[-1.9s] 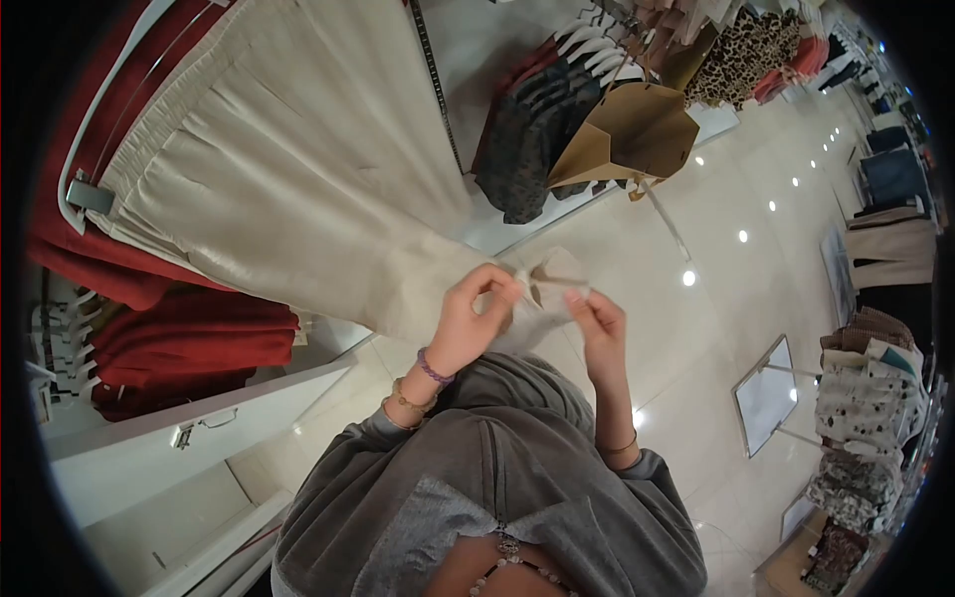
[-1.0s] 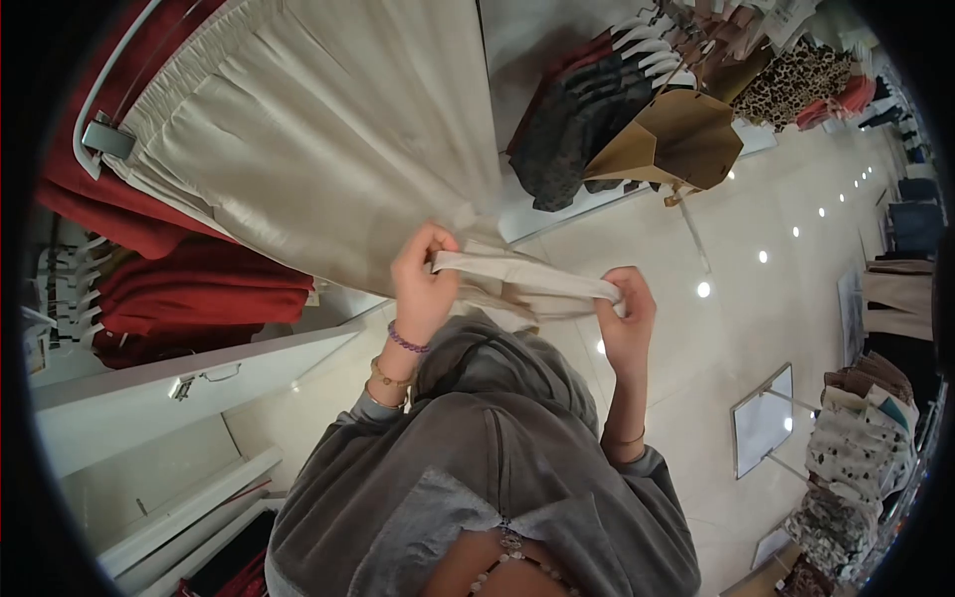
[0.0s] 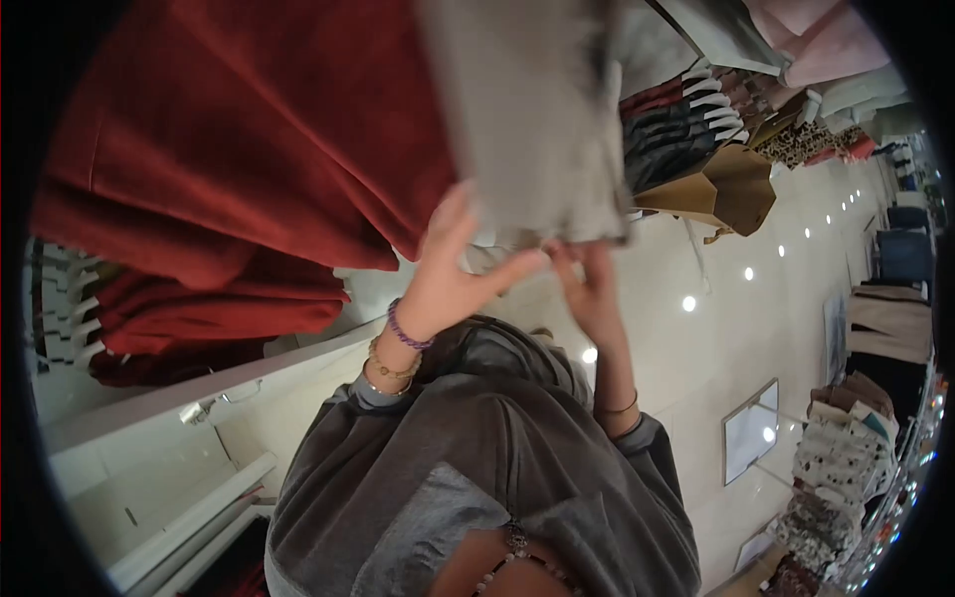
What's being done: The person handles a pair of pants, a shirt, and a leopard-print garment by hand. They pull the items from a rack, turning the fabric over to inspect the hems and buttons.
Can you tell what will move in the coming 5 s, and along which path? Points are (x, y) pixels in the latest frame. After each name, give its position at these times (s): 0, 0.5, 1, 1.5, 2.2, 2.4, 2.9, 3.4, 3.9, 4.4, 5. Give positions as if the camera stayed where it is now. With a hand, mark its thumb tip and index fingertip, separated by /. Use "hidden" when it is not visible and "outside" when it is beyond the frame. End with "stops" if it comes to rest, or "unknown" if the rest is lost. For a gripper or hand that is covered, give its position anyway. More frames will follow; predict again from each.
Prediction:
cream satin pants: (530, 127) (518, 121) (649, 153) stops
red pants: (276, 134) (206, 154) (204, 177) (170, 181) (277, 186) (384, 180) (698, 253) hidden hidden hidden hidden
leopard-print shirt: (801, 143) (801, 143) (801, 143) (801, 143) (801, 143) (801, 143) (801, 143) (801, 143) (815, 120) (837, 146) (850, 174)
left hand: (521, 262)/(505, 225) (355, 219)/(341, 211) (369, 342)/(355, 247) (349, 238)/(363, 239) (436, 243)/(438, 253) (503, 217)/(485, 232) (759, 349)/(760, 347) (811, 294)/(808, 288) (797, 154)/(784, 147) (836, 208)/(830, 208) (850, 242)/(846, 237)
right hand: (553, 259)/(553, 238) (384, 266)/(404, 233) (452, 241)/(411, 234) (448, 268)/(438, 258) (529, 280)/(518, 293) (585, 295)/(576, 306) (746, 359)/(741, 351) (816, 315)/(810, 316) (851, 260)/(847, 261) (829, 215)/(815, 219) (851, 216)/(846, 214)

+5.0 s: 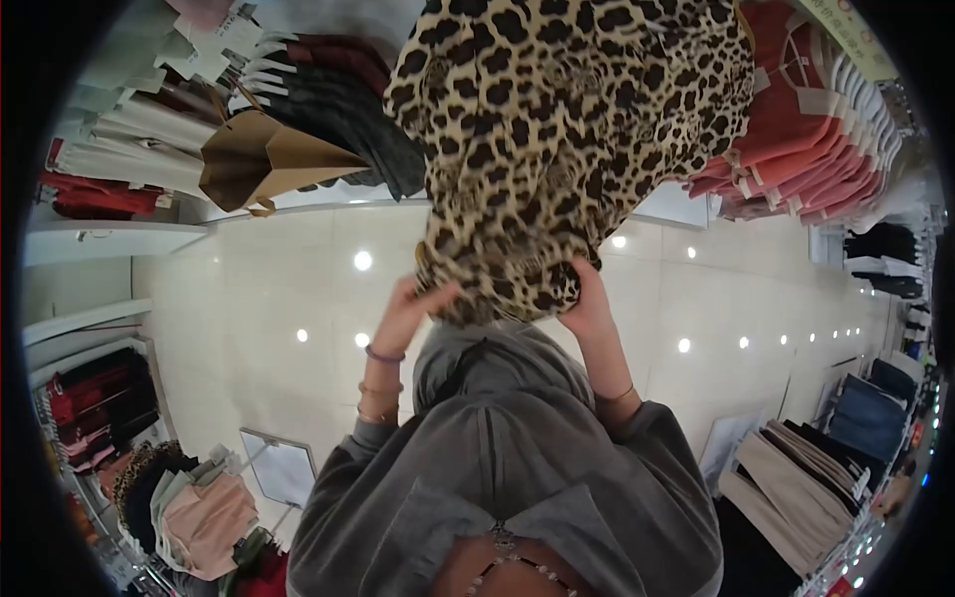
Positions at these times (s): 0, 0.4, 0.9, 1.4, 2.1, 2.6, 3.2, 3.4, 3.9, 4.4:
leopard-print shirt: (545, 127) (608, 191) (608, 216) (600, 203) (614, 208) (631, 208) (614, 207) (615, 208) (605, 122) (581, 51)
left hand: (454, 294)/(456, 281) (539, 275)/(514, 231) (546, 329)/(541, 334) (570, 370)/(570, 349) (574, 347)/(573, 348) (579, 349)/(571, 342) (571, 333)/(573, 335) (562, 334)/(561, 326) (560, 240)/(562, 212) (543, 154)/(543, 153)
right hand: (566, 252)/(546, 240) (629, 329)/(615, 297) (579, 366)/(576, 372) (590, 360)/(581, 354) (596, 359)/(580, 353) (593, 351)/(593, 359) (594, 361)/(580, 352) (600, 372)/(584, 357) (595, 304)/(586, 286) (555, 174)/(565, 159)

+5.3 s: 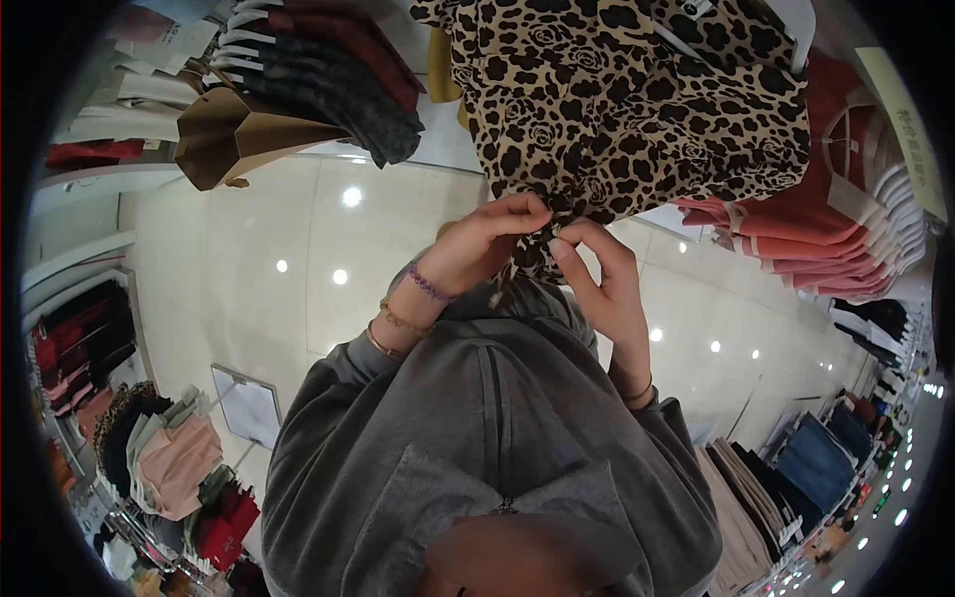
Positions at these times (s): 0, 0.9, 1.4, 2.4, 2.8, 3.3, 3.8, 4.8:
leopard-print shirt: (604, 104) (627, 111) (639, 115) (632, 114) (628, 124) (627, 127) (627, 137) (629, 126)
left hand: (543, 216)/(546, 222) (534, 247)/(542, 239) (589, 242)/(582, 230) (567, 244)/(570, 237) (567, 251)/(570, 247) (564, 245)/(563, 248) (551, 230)/(545, 217) (588, 249)/(582, 233)
right hand: (558, 246)/(561, 242) (670, 236)/(670, 234) (657, 274)/(646, 267) (585, 256)/(585, 244) (580, 268)/(583, 261) (581, 269)/(583, 267) (597, 291)/(600, 288) (597, 251)/(597, 247)

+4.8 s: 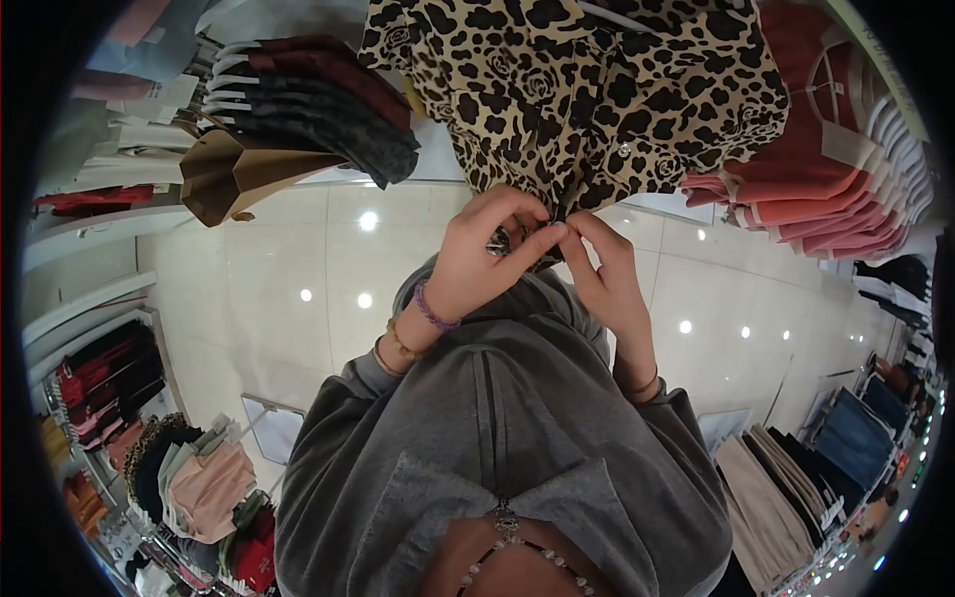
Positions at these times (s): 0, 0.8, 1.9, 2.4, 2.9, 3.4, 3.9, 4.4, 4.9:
leopard-print shirt: (575, 101) (587, 106) (563, 74) (571, 79) (571, 79) (569, 88) (563, 86) (571, 82) (573, 86)
left hand: (552, 232)/(542, 217) (542, 216)/(540, 212) (543, 188)/(536, 195) (561, 172)/(548, 166) (565, 162)/(560, 169) (525, 138)/(539, 156) (562, 212)/(547, 173) (562, 202)/(560, 196) (557, 203)/(566, 213)
right hand: (565, 235)/(566, 231) (569, 256)/(580, 265) (577, 165)/(583, 154) (574, 183)/(581, 185) (578, 183)/(577, 175) (555, 207)/(554, 197) (573, 197)/(559, 181) (568, 215)/(557, 201) (566, 214)/(569, 209)

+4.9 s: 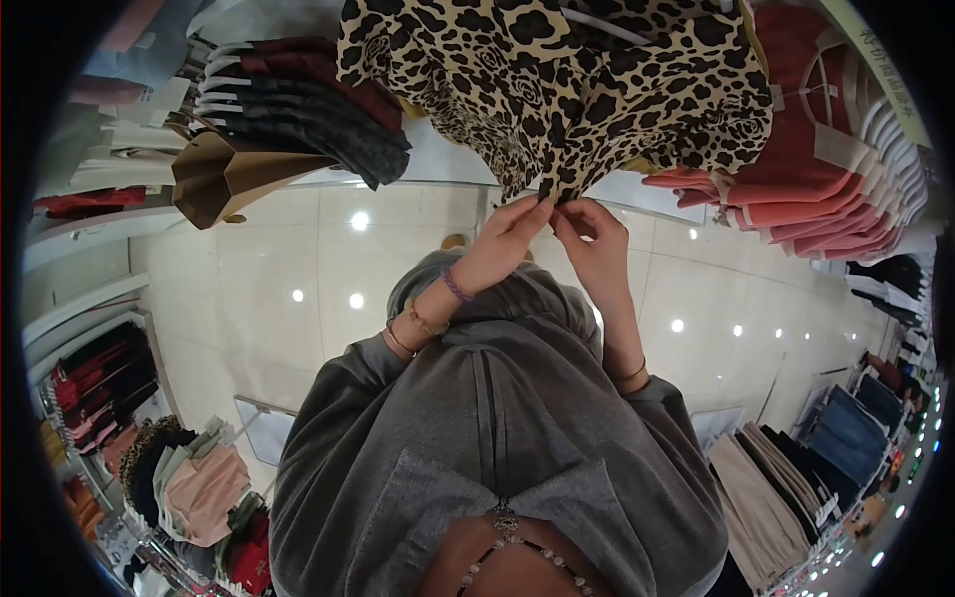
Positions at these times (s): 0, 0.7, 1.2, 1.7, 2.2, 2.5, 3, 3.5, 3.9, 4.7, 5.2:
leopard-print shirt: (564, 90) (557, 96) (564, 95) (560, 99) (558, 99) (559, 100) (560, 96) (558, 99) (557, 101) stops
left hand: (548, 207)/(556, 217) (541, 188)/(531, 177) (516, 189)/(515, 181) (521, 220)/(519, 207) (529, 226)/(527, 215) (527, 225)/(528, 214) (525, 225)/(527, 213) (522, 225)/(524, 214) (526, 231)/(521, 220) (519, 233)/(519, 227) (515, 229)/(519, 221)
right hand: (556, 218)/(559, 212) (564, 217)/(566, 215) (579, 211)/(585, 214) (546, 213)/(550, 212) (551, 217)/(555, 216) (549, 223)/(553, 219) (548, 222)/(550, 217) (545, 227)/(541, 218) (539, 227)/(539, 223) (545, 231)/(539, 232) (552, 229)/(538, 232)

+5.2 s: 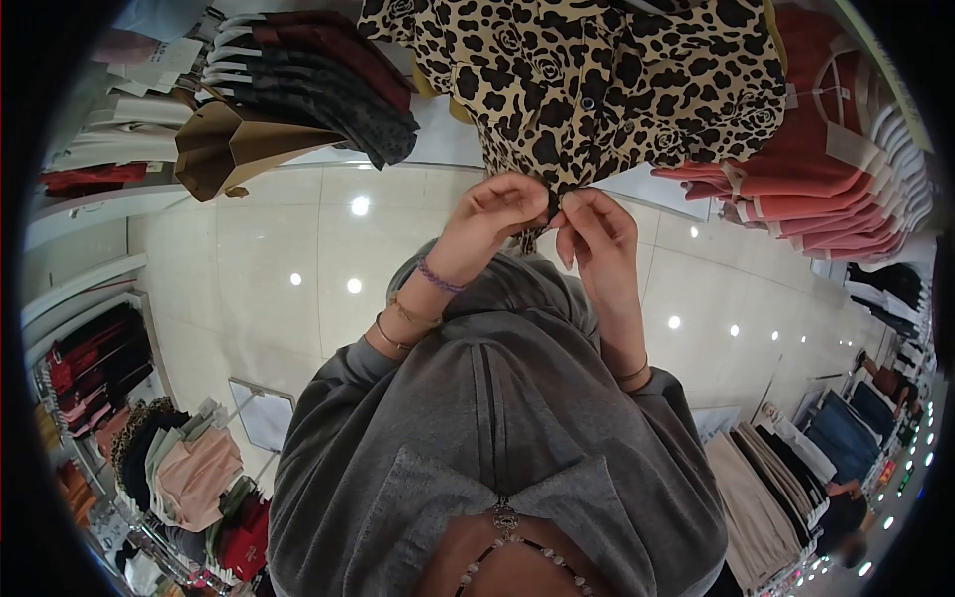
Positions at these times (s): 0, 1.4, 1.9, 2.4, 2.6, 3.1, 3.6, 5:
left hand: (538, 200)/(542, 193) (525, 182)/(533, 194) (527, 186)/(533, 190) (529, 193)/(531, 165) (532, 195)/(528, 161) (533, 196)/(523, 149) (541, 204)/(522, 152) (527, 200)/(535, 198)
right hand: (575, 201)/(561, 204) (547, 204)/(554, 203) (552, 206)/(557, 201) (559, 197)/(563, 193) (553, 199)/(556, 193) (553, 201)/(553, 195) (557, 190)/(554, 199) (570, 196)/(570, 191)

